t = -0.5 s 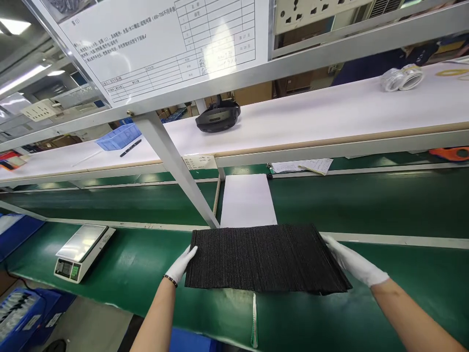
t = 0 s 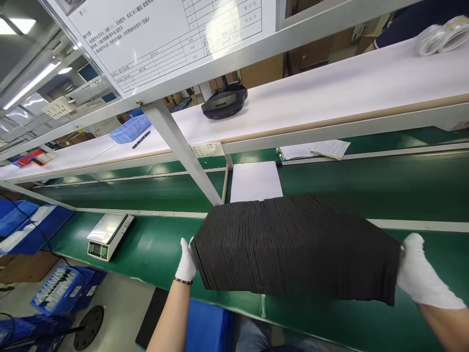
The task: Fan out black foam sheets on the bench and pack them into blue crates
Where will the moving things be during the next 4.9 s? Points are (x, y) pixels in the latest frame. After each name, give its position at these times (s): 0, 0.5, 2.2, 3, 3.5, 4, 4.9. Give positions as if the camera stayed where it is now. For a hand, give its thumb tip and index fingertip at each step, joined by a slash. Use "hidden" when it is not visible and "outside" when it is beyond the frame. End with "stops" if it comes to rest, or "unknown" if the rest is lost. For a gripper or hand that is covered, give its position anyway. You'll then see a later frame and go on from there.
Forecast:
large stack of black foam sheets: (293, 249) (290, 247) (251, 238) (256, 237) (244, 240) (265, 270) (266, 267)
green utility knife: hidden hidden (254, 127) (267, 116) stops
left hand: (183, 236)/(203, 234) (215, 233)/(217, 238) (197, 243)/(198, 240) (197, 243)/(194, 244) (196, 241)/(195, 245) (211, 260)/(198, 253) (214, 263)/(196, 255)
right hand: (398, 234)/(358, 225) (356, 239)/(344, 238) (264, 143)/(260, 131) (319, 206)/(309, 209) (281, 219)/(279, 215) (314, 256)/(311, 247) (311, 262)/(319, 264)

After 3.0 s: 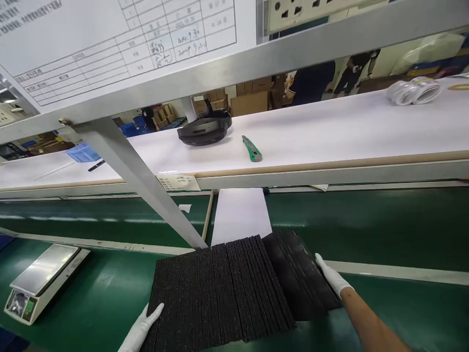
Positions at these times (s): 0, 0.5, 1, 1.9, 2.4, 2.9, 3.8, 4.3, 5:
large stack of black foam sheets: (238, 291) (222, 299) outside (250, 346) (258, 346) (258, 346) (284, 348) stops
left hand: (161, 300)/(157, 298) (158, 300)/(158, 302) (175, 335)/(160, 317) (178, 339)/(156, 322) (177, 340)/(155, 322) (178, 341)/(155, 322) stops
right hand: (311, 251)/(299, 251) (269, 274)/(266, 262) (313, 336)/(307, 310) (309, 341)/(319, 340) (315, 345)/(314, 315) outside/(299, 346) outside/(278, 343) outside/(275, 319) outside/(272, 317)

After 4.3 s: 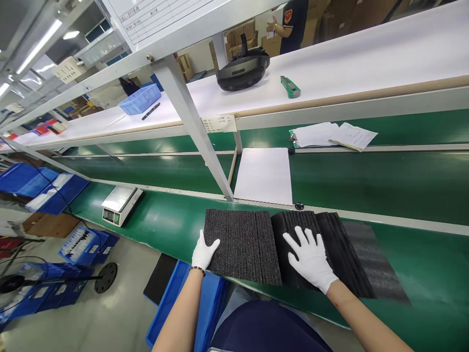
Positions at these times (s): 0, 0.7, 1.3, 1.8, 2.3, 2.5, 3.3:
right hand: (291, 251)/(285, 235) (274, 251)/(283, 235) (247, 250)/(259, 239) (247, 249)/(259, 238) (260, 248)/(268, 232) (259, 247)/(258, 232) (241, 246)/(252, 233)

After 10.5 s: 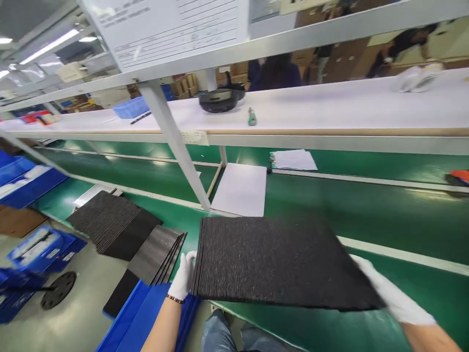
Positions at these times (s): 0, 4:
large stack of black foam sheets: (278, 262) (139, 317)
left hand: (186, 250)/(200, 255) outside

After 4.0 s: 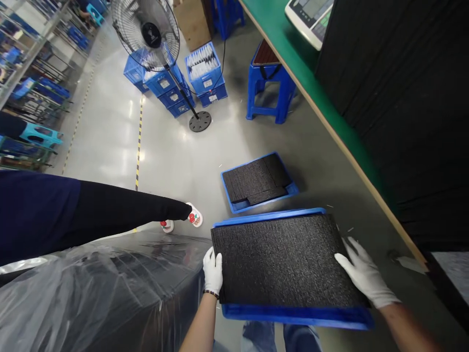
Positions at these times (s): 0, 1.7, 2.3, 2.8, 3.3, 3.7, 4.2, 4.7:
small bundle of black foam sheets: hidden hidden hidden hidden (279, 338) (288, 311) (292, 305) (295, 310)
blue plastic crate: (286, 274) (286, 274) (286, 274) (286, 274) (286, 274) (286, 274) (286, 274) (280, 256)

